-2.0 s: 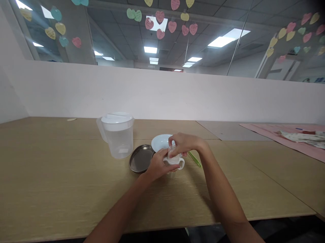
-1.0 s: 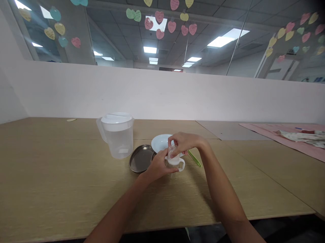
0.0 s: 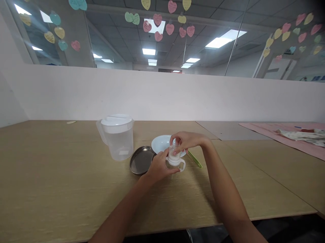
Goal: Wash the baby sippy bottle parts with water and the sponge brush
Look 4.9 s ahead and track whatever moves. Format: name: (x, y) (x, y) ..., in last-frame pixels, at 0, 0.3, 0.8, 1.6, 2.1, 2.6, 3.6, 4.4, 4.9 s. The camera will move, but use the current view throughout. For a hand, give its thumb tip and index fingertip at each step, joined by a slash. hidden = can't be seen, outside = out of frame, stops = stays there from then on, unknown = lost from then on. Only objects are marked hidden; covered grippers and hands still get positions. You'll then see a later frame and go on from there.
clear dome bottle cap: (174, 150) (175, 142) (175, 140) (173, 144) (172, 147) stops
white screw collar ring: (174, 159) (173, 158) (172, 156) (175, 158) (175, 158) (175, 158) (172, 155) (172, 132) (166, 140)
silicone nipple with weighted straw: hidden (174, 152) (172, 151) (175, 153) (175, 153) (174, 152) (172, 150) (171, 134) (167, 138)
left hand: (180, 170)/(174, 150) (181, 172)/(171, 145) (179, 170)/(172, 146) (180, 171)/(175, 148) (181, 170)/(176, 149) (182, 170)/(175, 148) (177, 171)/(171, 147) (160, 149)/(160, 148) (164, 152)/(168, 150)
right hand: (174, 156)/(171, 147) (178, 149)/(173, 139) (181, 145)/(174, 135) (172, 156)/(172, 154) (178, 148)/(176, 145) (173, 160)/(175, 154) (172, 148)/(167, 147) (174, 124)/(172, 121) (167, 133)/(166, 129)

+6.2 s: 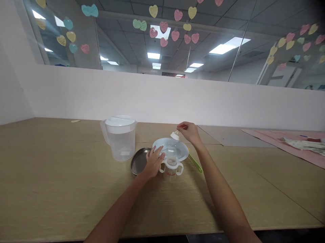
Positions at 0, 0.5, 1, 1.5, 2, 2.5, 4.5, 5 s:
white screw collar ring: (175, 136) (163, 152) (157, 151) (159, 154) (159, 153) (160, 151) (166, 154) (166, 154)
silicone nipple with weighted straw: (176, 133) (164, 146) (163, 148) (161, 150) (159, 152) (170, 144) (173, 145) (173, 145)
translucent lidded water pitcher: (121, 138) (121, 138) (121, 138) (121, 138) (121, 138) (121, 138) (121, 138) (131, 129)
right hand: (178, 128)/(177, 128) (160, 143)/(159, 141) (148, 150)/(153, 149) (153, 145)/(160, 155) (153, 142)/(159, 155) (167, 130)/(166, 143) (207, 151)/(205, 155) (203, 149)/(202, 155)

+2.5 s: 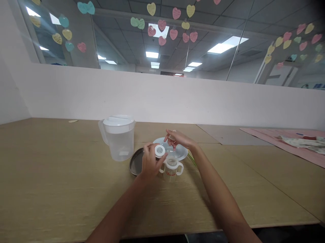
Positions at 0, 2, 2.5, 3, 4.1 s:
white screw collar ring: (159, 151) (166, 154) stops
translucent lidded water pitcher: (120, 138) (120, 138) (130, 129) (137, 123) (145, 125)
right hand: (166, 130)/(165, 142) (206, 150)/(204, 154) (202, 148)/(201, 154) unknown

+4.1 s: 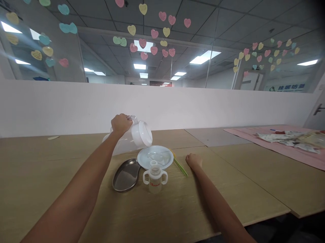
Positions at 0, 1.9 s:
translucent lidded water pitcher: (129, 137) (133, 148)
left hand: (128, 121)/(127, 121) (133, 127)/(135, 129)

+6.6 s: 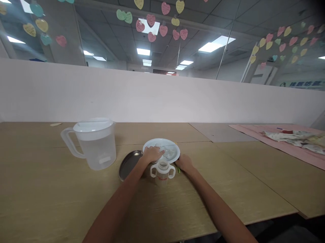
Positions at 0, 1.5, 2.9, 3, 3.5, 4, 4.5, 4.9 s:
silicone nipple with weighted straw: (162, 150) (164, 137) (156, 134) (156, 133) stops
yellow sponge brush with green handle: (179, 167) (175, 141) (179, 141) (176, 142) (169, 144) (169, 145) (176, 143) (176, 143)
left hand: (164, 151)/(161, 151) (165, 134)/(165, 136) (156, 128)/(159, 129) (157, 128)/(161, 129) (158, 127)/(164, 128) (159, 129)/(163, 131) (160, 129)/(158, 129) (162, 128)/(161, 127)
right hand: (174, 158)/(174, 157) (178, 149)/(175, 151) (182, 150)/(180, 143) (179, 151)/(175, 144) (175, 154)/(170, 147) (175, 155)/(170, 147) (179, 153)/(177, 145) (179, 153)/(177, 146)

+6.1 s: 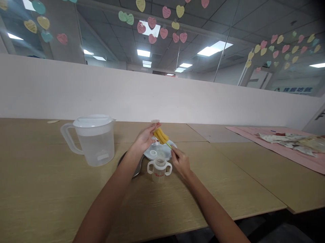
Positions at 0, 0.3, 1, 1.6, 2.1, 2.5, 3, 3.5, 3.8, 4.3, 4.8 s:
clear dome bottle cap: (163, 151) (163, 151) (163, 151) (163, 151) (163, 151) (163, 151) (163, 151) (162, 148) (161, 147) (159, 130) (155, 131)
silicone nipple with weighted straw: (155, 128) (152, 127) (155, 125) (159, 127) (141, 143) (132, 158) (130, 159) (128, 159) (128, 159) hidden hidden
yellow sponge brush with green handle: (168, 144) (165, 149) (167, 146) (168, 147) (169, 151) (169, 149) (176, 143) (175, 142) (174, 141) (173, 145) (172, 145)
left hand: (159, 124)/(160, 123) (155, 123)/(155, 123) (158, 122)/(159, 120) (160, 123)/(163, 122) (146, 141)/(145, 146) (137, 158)/(134, 159) (151, 140)/(152, 133) (160, 152)/(160, 145) (158, 149)/(160, 145) (160, 135)/(161, 120) (155, 137)/(156, 118)
right hand: (173, 153)/(169, 147) (172, 154)/(167, 151) (171, 153)/(168, 149) (172, 154)/(168, 150) (175, 156)/(172, 156) (176, 155)/(172, 153) (179, 149)/(176, 150) (178, 149)/(175, 151) (178, 149)/(175, 151) (176, 152)/(171, 152) (174, 150)/(173, 148)

